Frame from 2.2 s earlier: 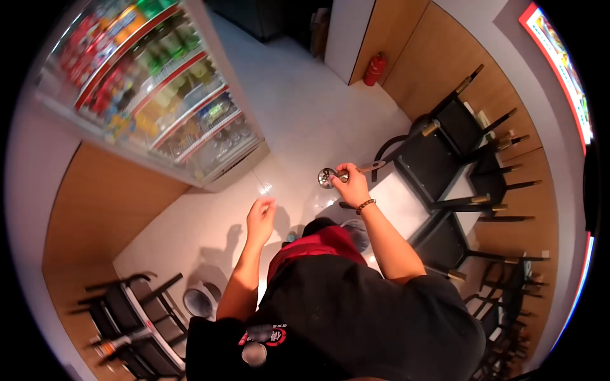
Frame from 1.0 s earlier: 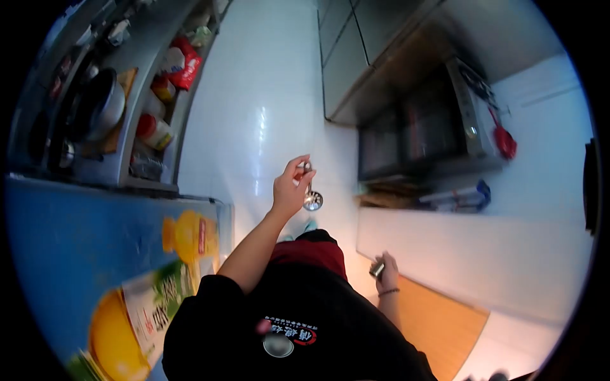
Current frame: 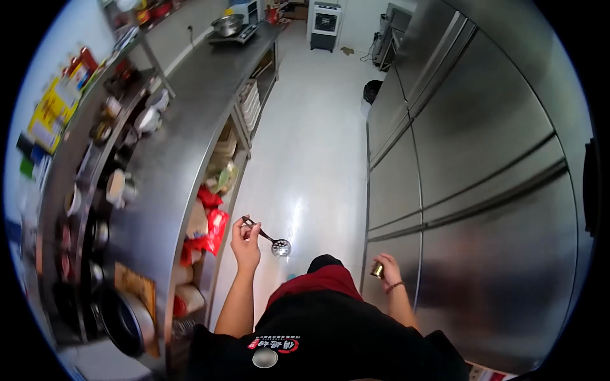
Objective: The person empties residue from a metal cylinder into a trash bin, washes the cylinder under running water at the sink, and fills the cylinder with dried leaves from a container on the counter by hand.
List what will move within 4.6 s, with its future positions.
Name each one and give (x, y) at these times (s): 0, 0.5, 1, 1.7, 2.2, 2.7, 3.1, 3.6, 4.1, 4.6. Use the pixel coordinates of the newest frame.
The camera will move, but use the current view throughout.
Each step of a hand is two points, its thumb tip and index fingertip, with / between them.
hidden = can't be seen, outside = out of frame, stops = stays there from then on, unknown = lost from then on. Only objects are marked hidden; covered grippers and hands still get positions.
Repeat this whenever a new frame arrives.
metal slotted ladle: (272, 241) (276, 113) (289, 47) (291, 3) outside outside outside outside outside outside
metal cylinder cup: (377, 270) (354, 121) (351, 88) (332, 22) (328, 14) (308, 5) (297, 1) (291, 1) (291, 0) outside
left hand: (258, 225)/(248, 218) (267, 80)/(260, 78) (285, 27)/(280, 25) outside outside outside outside outside outside outside
right hand: (379, 257)/(379, 254) (352, 112)/(355, 113) (348, 79)/(351, 84) (330, 19)/(333, 20) (327, 13)/(327, 14) (305, 4)/(306, 5) outside/(296, 2) (287, 0)/(290, 2) outside/(291, 1) outside

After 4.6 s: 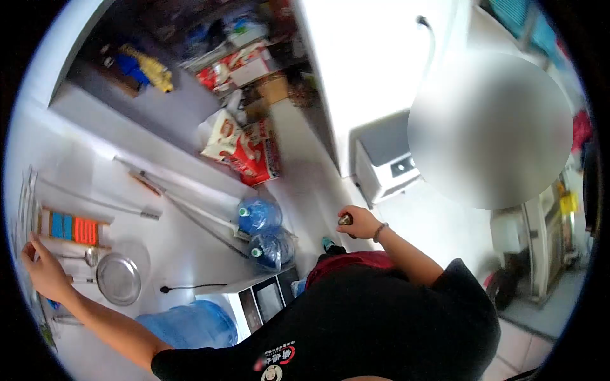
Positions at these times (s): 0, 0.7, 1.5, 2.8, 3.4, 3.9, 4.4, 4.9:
metal cylinder cup: (346, 221) (493, 260) (529, 290) (555, 293) (538, 290) (527, 286) stops
round metal cylinder lid: (344, 219) (497, 259) (530, 291) (561, 295) (538, 320) (528, 331) stops
left hand: (33, 232)/(30, 241) (485, 276)/(500, 241) (525, 293)/(534, 288) (553, 296)/(556, 294) (536, 293)/(540, 288) (526, 289)/(528, 284) (524, 287)/(527, 282) (522, 284)/(524, 281)
right hand: (340, 229)/(343, 217) (492, 264)/(500, 254) (532, 287)/(529, 291) (562, 297)/(561, 295) (539, 322)/(537, 317) (530, 333)/(527, 330) stops

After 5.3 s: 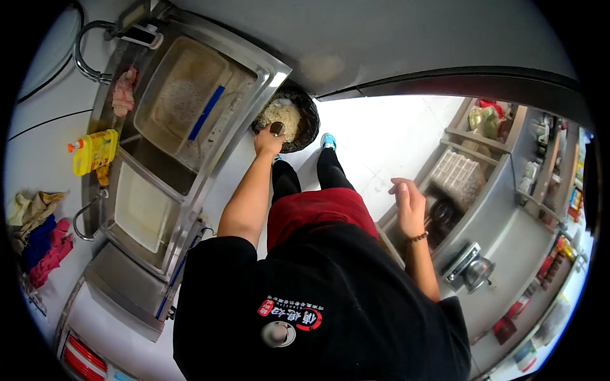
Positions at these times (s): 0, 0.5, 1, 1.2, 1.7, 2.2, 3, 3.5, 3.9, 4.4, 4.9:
metal cylinder cup: (276, 130) (272, 136) (262, 150) (266, 155) (276, 161) (272, 166) (272, 162) (274, 165) (269, 160) (265, 157) (262, 156)
round metal cylinder lid: (392, 180) (382, 180) (324, 148) (302, 137) (302, 140) (302, 140) (302, 144) (300, 152) (302, 149) (292, 149) (293, 148)
left hand: (285, 137)/(271, 126) (279, 145)/(262, 130) (272, 161)/(253, 135) (274, 168)/(256, 136) (283, 176)/(272, 138) (281, 181)/(269, 145) (279, 176)/(266, 142) (280, 181)/(272, 143) (277, 176)/(269, 138) (273, 174)/(268, 136) (267, 172)/(263, 136)
right hand: (402, 184)/(394, 182) (384, 167)/(372, 168) (310, 137)/(308, 140) (291, 140)/(286, 137) (292, 153)/(286, 149) (293, 151)/(290, 149) (290, 153)/(283, 145) (292, 168)/(278, 154) (292, 171)/(277, 145) (288, 175)/(270, 151) (287, 170)/(273, 145)

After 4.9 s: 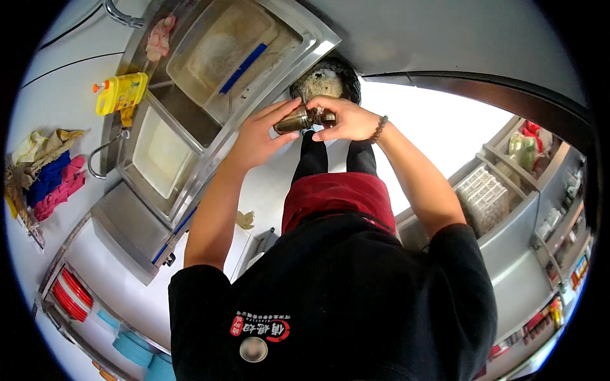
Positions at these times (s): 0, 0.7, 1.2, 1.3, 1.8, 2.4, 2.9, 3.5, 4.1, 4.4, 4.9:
metal cylinder cup: (293, 120) (294, 117) (293, 115) (289, 114) (304, 118) (297, 117) (302, 115) (289, 106) (303, 113) (301, 117) (288, 111)
left hand: (295, 138)/(298, 100) (297, 134)/(300, 97) (295, 134)/(299, 97) (292, 131)/(296, 95) (302, 135)/(308, 101) (298, 135)/(304, 99) (301, 132)/(309, 96) (292, 124)/(298, 88) (304, 131)/(313, 95) (301, 133)/(312, 98) (290, 127)/(298, 93)

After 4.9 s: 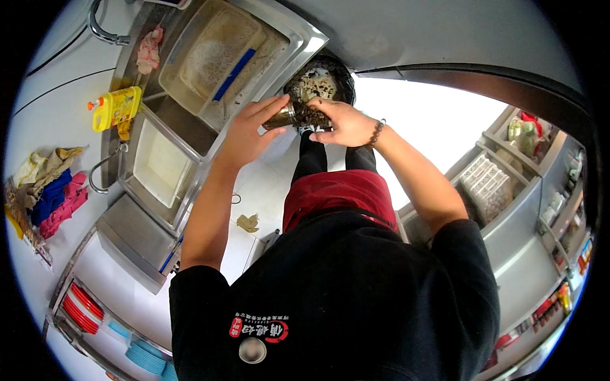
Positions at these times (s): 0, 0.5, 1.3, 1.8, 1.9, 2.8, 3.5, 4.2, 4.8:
metal cylinder cup: (280, 116) (286, 117) (291, 126) (297, 126) (298, 127) (300, 128) (281, 123) (277, 126) (288, 126)
round metal cylinder lid: (325, 122) (329, 119) (320, 137) hidden hidden hidden (333, 129) (325, 127) hidden
left hand: (284, 133)/(288, 98) (287, 131)/(291, 97) (292, 142)/(299, 107) (295, 141)/(306, 106) (296, 141)/(308, 107) (295, 140)/(312, 111) (282, 139)/(286, 104) (282, 141)/(280, 105) (283, 138)/(296, 109)
right hand: (314, 140)/(306, 110) (314, 131)/(307, 105) (312, 155)/(300, 128) (308, 153)/(303, 131) (309, 155)/(306, 135) (310, 163)/(306, 148) (321, 142)/(309, 111) (310, 138)/(302, 116) (310, 152)/(299, 126)

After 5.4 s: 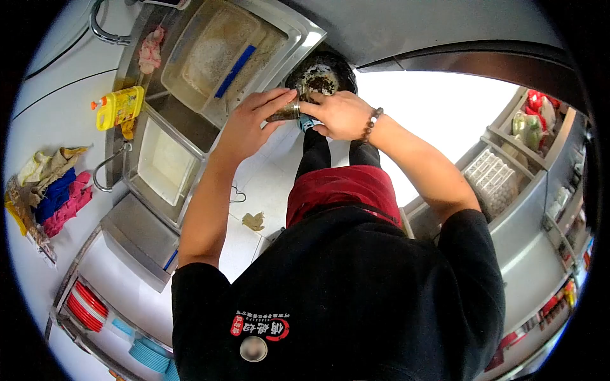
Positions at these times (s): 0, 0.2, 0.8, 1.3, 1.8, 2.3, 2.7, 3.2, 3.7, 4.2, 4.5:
metal cylinder cup: (285, 110) (285, 108) (288, 105) (291, 109) (289, 110) (287, 105) (286, 104) (249, 131) (243, 157) (235, 166) (230, 175)
left hand: (282, 125)/(294, 94) (282, 121)/(294, 90) (280, 119)/(296, 88) (280, 115)/(298, 91) (277, 117)/(295, 93) (275, 113)/(294, 92) (273, 114)/(291, 93) (261, 144)/(236, 111) (261, 174)/(218, 140) (252, 182)/(212, 149) (246, 189)/(215, 160)
right hand: (319, 129)/(299, 107) (320, 127)/(298, 105) (314, 125)/(298, 101) (305, 134)/(296, 111) (307, 134)/(291, 110) (311, 130)/(295, 106) (313, 130)/(293, 105) (329, 104)/(315, 77) (326, 102)/(317, 83) (326, 113)/(312, 95) (321, 127)/(303, 109)

